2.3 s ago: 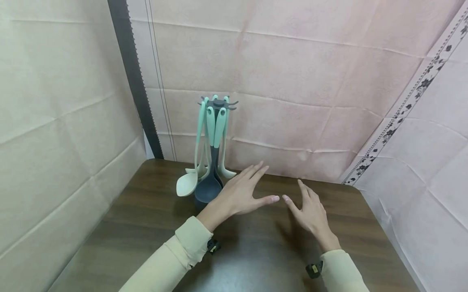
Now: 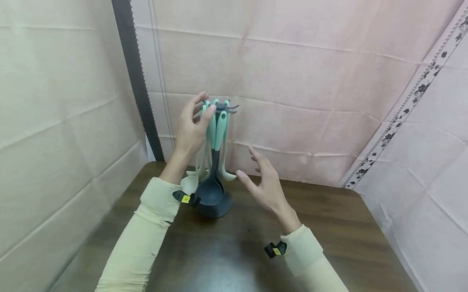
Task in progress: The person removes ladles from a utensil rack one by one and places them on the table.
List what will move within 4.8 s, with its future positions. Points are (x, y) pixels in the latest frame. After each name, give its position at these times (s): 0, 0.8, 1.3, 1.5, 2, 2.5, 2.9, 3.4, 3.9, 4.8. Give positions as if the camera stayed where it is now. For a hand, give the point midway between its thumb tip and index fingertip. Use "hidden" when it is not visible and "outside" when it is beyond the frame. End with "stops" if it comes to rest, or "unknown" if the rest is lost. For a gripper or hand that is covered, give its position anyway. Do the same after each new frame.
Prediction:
dark ladle with mint handle: (216, 163) (216, 163) (216, 163) (216, 163) (218, 162) (221, 161) (218, 161) (217, 160) (222, 160) (234, 164)
right hand: (243, 160) (230, 156) (224, 154) (223, 151) (220, 146) (222, 132) (221, 127) (220, 127) (224, 123) (235, 132)

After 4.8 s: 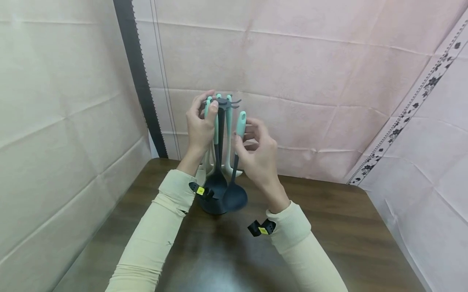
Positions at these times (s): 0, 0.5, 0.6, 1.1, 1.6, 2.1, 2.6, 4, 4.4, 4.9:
dark ladle with mint handle: (236, 162) (238, 171) (238, 171) (246, 172) (263, 170) (278, 168) (291, 169) (317, 184) (323, 189) (329, 197)
right hand: (238, 128) (235, 131) (235, 133) (248, 136) (263, 134) (277, 131) (290, 133) (315, 146) (322, 151) (326, 158)

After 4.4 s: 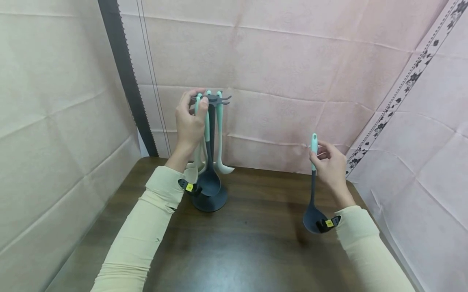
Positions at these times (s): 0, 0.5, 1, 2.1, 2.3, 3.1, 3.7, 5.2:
dark ladle with mint handle: (313, 183) (319, 190) (329, 197) (349, 221) (352, 224) (362, 235) (364, 242) (365, 245)
right hand: (312, 146) (316, 153) (326, 161) (340, 185) (342, 188) (351, 201) (353, 212) (353, 219)

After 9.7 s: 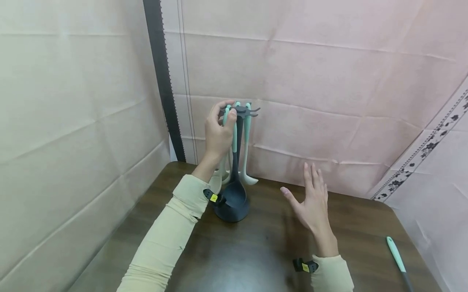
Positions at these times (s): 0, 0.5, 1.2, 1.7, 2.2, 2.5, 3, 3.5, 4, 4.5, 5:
right hand: (294, 177) (289, 177) (282, 179) (280, 180) unknown

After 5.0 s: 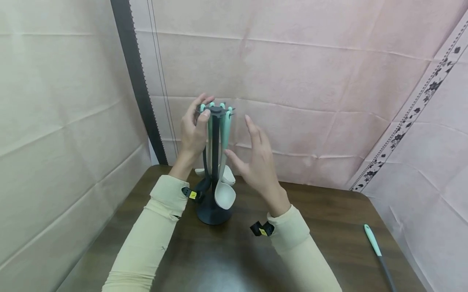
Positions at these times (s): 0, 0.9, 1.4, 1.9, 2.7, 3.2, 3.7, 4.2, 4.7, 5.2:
white ladle with mint handle: (224, 160) (217, 161) (222, 162) (226, 163) (230, 163) (232, 162) (236, 164) (243, 167) (254, 171) (267, 177)
right hand: (235, 135) (221, 118) (221, 118) (222, 119) (224, 121) (227, 119) (233, 120) (243, 123) (255, 127) (268, 131)

